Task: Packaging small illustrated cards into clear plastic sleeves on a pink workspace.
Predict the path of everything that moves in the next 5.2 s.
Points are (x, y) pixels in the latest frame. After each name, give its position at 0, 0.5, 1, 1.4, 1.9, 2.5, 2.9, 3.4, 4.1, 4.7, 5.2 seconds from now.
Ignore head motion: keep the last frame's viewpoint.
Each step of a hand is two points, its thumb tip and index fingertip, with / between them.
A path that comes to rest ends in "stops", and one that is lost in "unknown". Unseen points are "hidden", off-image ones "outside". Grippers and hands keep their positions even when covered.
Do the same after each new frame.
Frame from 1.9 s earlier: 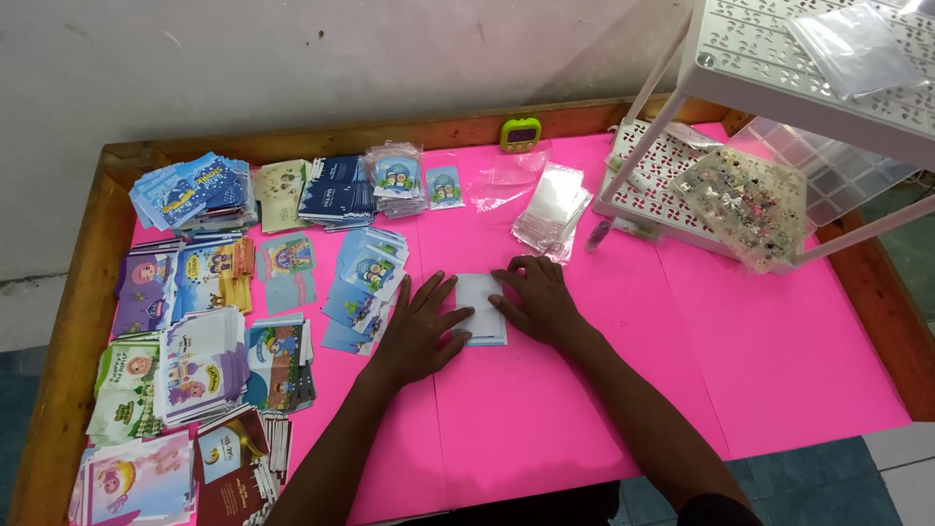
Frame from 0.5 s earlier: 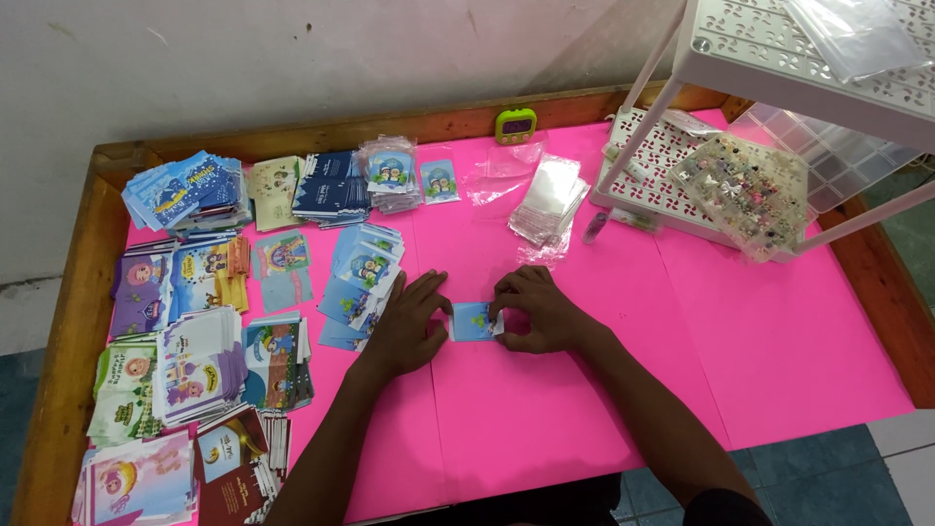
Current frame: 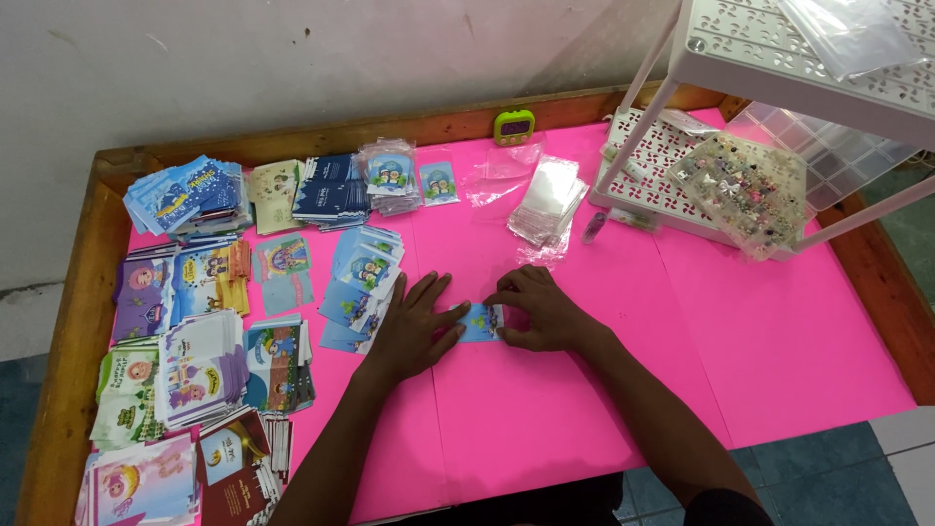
blue illustrated paper card: (478, 323) (475, 323) (474, 321) (478, 297) (477, 300) (478, 303) (476, 301) (477, 300) (472, 304) (468, 312) (457, 309)
left hand: (462, 326)/(469, 305) (464, 328)/(474, 308) (464, 322)/(462, 307) (468, 319)/(470, 303) (468, 323)/(473, 305) (471, 322)/(460, 288) (474, 319)/(463, 290) (472, 316)/(459, 290) (464, 312)/(459, 296) (471, 311)/(457, 288) (468, 312)/(453, 296)
right hand: (500, 332)/(491, 308) (495, 324)/(489, 302) (497, 320)/(493, 306) (483, 318)/(484, 312) (487, 319)/(490, 313) (486, 317)/(486, 300) (486, 316)/(485, 299) (486, 318)/(483, 294) (493, 288)/(497, 277) (483, 313)/(481, 292) (479, 227)/(481, 208)

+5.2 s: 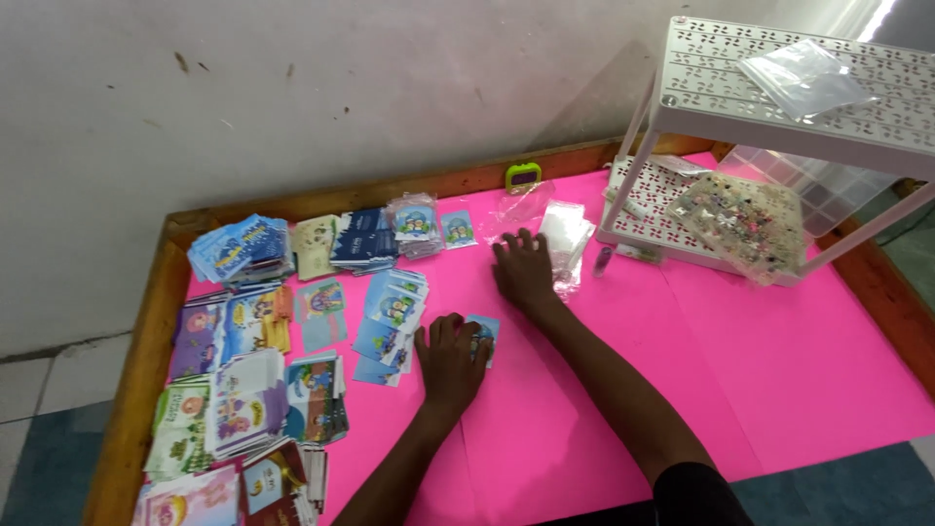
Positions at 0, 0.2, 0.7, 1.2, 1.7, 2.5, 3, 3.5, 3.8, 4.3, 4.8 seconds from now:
blue illustrated paper card: (479, 340) (478, 336) (471, 335) (480, 343) (487, 334) (516, 300) (505, 311) (503, 318) (497, 325) (497, 334) (495, 326)
clear plastic sleeve: hidden (555, 239) (537, 284) (505, 324) (499, 317) (480, 333) (479, 350) (477, 356) (473, 359) (480, 368) (478, 347)
left hand: (490, 342)/(476, 328) (482, 334)/(473, 317) (484, 340)/(468, 315) (479, 341)/(487, 339) (486, 337)/(494, 337) (459, 322)/(443, 291) (472, 332)/(444, 294) (475, 334)/(451, 294) (477, 336)/(458, 296) (481, 341)/(472, 300) (483, 343)/(472, 303)
right hand: (497, 266)/(498, 248) (510, 255)/(512, 252) (530, 283)/(525, 281) (512, 320)/(510, 312) (513, 319)/(522, 301) (531, 303)/(533, 298) (520, 311)/(523, 309) (516, 314)/(515, 307) (516, 314)/(512, 299) (513, 322)/(505, 311) (514, 317)/(513, 302)

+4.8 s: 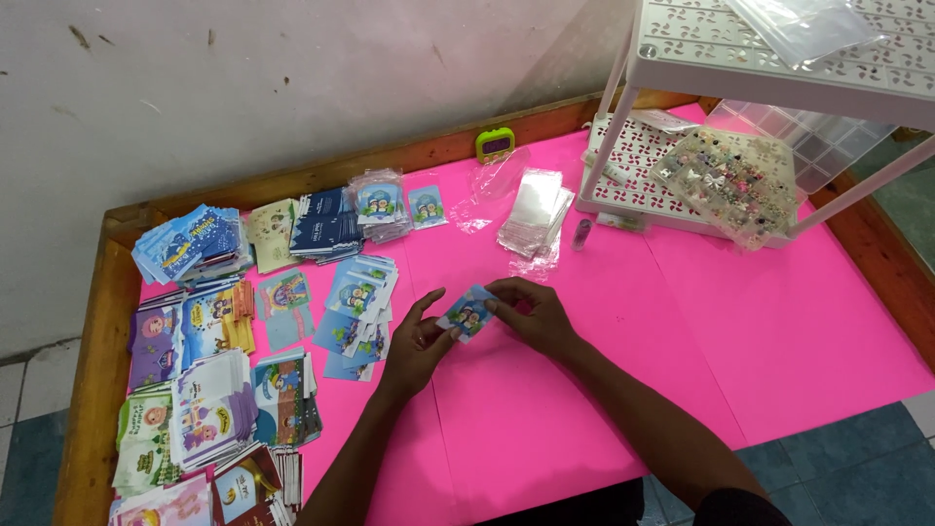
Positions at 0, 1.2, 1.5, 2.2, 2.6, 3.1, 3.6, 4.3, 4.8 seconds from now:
blue illustrated paper card: (467, 314) (464, 331) (467, 330) (467, 331) (467, 332) (461, 338) stops
left hand: (456, 333)/(443, 290) (459, 332)/(466, 326) stops
right hand: (487, 304)/(485, 287) (484, 314)/(483, 302) (488, 307)/(482, 296) (487, 311)/(482, 297) (486, 311)/(479, 289) (480, 330)/(475, 304) (481, 327)/(475, 300) (478, 318)/(476, 303) (480, 313)/(478, 316)

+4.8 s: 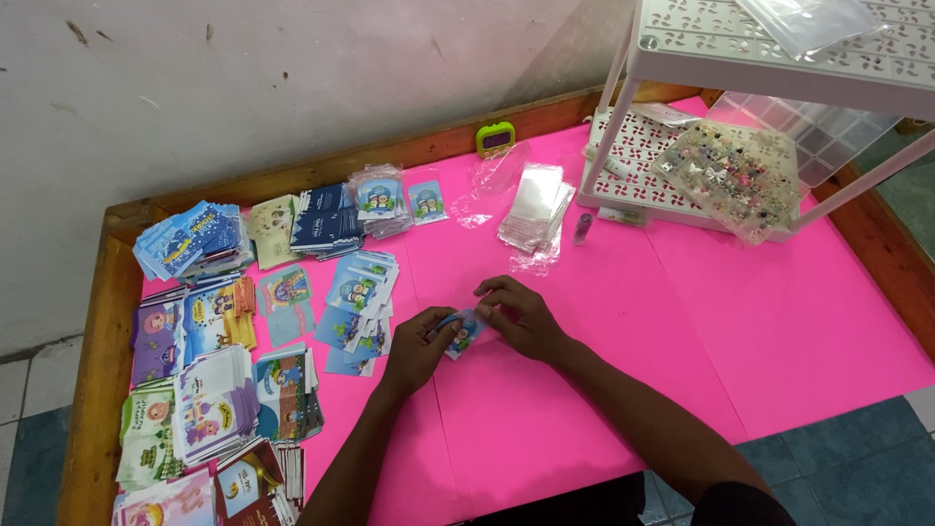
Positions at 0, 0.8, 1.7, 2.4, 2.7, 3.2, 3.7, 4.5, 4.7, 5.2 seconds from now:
blue illustrated paper card: (460, 332) (462, 337) (461, 338) (456, 314) (468, 281) (441, 213) (430, 210) stops
clear plastic sleeve: (463, 329) (465, 334) (464, 334) (455, 308) (467, 275) (441, 209) (429, 205) stops
blue illustrated card with white back: hidden hidden hidden hidden hidden hidden hidden (362, 299) (360, 291) (454, 310)
left hand: (455, 323)/(462, 316) (460, 328)/(467, 318) (461, 329)/(465, 317) (447, 314)/(450, 303) (450, 315)/(442, 289) (455, 321)/(461, 310) (452, 322)/(461, 313) (387, 303)/(379, 290) (374, 305)/(374, 290) (424, 315)/(420, 292)
right hand: (480, 307)/(478, 311) (481, 319)/(475, 312) (480, 313)/(476, 290) (479, 317)/(472, 310) (493, 291)/(489, 281) (457, 230)/(452, 210) (448, 252)/(447, 224) (464, 320)/(461, 308) (465, 319)/(461, 306) (471, 308)/(473, 281)

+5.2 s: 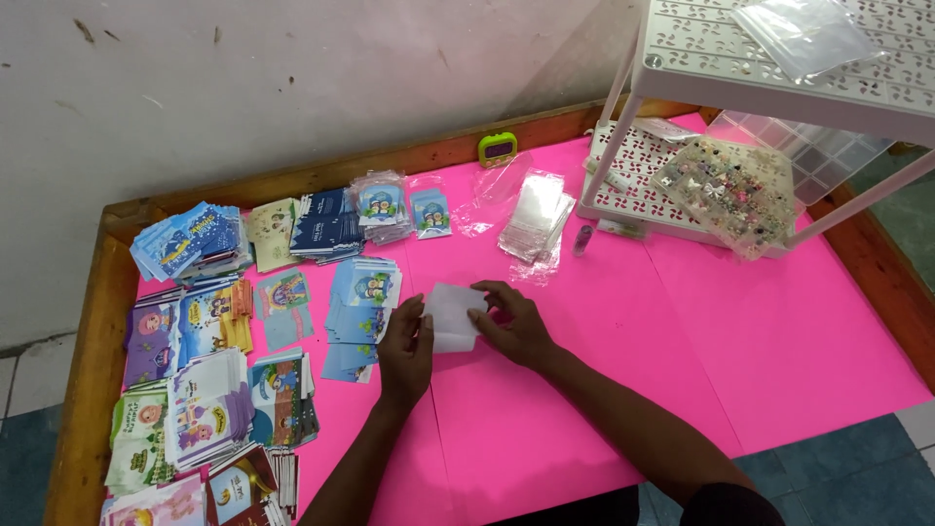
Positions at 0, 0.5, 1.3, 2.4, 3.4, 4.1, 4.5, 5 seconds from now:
blue illustrated card with white back: (453, 317) (471, 308) (496, 336) (492, 333) (486, 325) (485, 330) (487, 326) (460, 317)
purple glue stick: (583, 238) (583, 238) (537, 254) (479, 289) (485, 277) (467, 300) (488, 279) (575, 230)
left hand: (424, 322)/(420, 299) (455, 326)/(458, 308) (525, 386)/(502, 354) (526, 398)/(527, 362) (520, 389)/(519, 354) (521, 389)/(519, 355) (521, 390)/(521, 354) (490, 356)/(481, 328)
right hand: (470, 316)/(473, 289) (490, 292)/(491, 275) (523, 260)/(533, 242) (473, 302)/(474, 288) (482, 289)/(485, 282) (463, 310)/(464, 294) (480, 290)/(486, 277) (561, 235)/(576, 223)

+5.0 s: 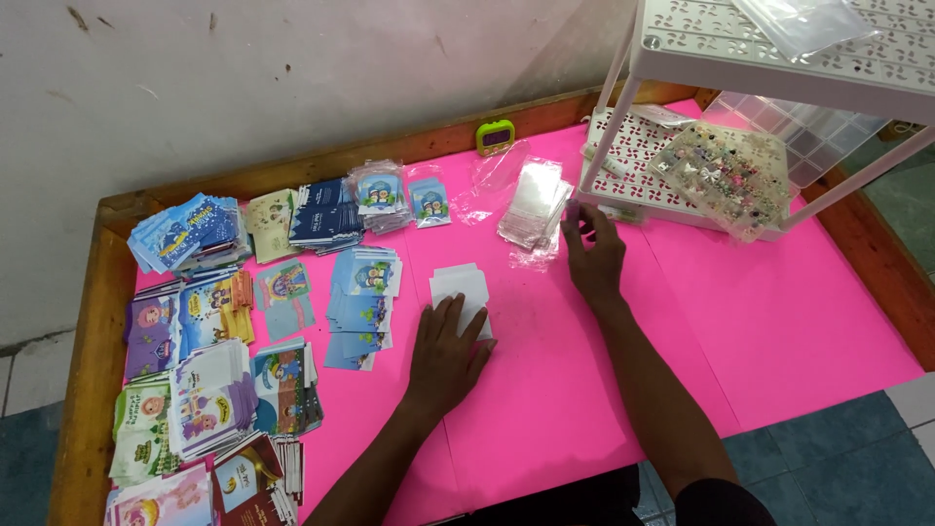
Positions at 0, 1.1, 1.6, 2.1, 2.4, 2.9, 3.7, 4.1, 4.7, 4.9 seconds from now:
left hand: (492, 340)/(482, 313) (502, 346)/(485, 318) (471, 322)/(455, 302) (454, 320)/(455, 305) (458, 321)/(461, 302) (469, 321)/(460, 305) (467, 320)/(459, 304) (484, 345)/(467, 304) (461, 326)/(460, 310) (457, 324)/(460, 308)
right hand: (561, 219)/(575, 208) (558, 231)/(590, 210) (477, 308)/(474, 299) (476, 314)/(468, 294) (482, 302)/(483, 284) (480, 302)/(482, 286) (477, 317)/(477, 303) (483, 316)/(478, 309) (477, 312)/(477, 305) (474, 322)/(477, 306)

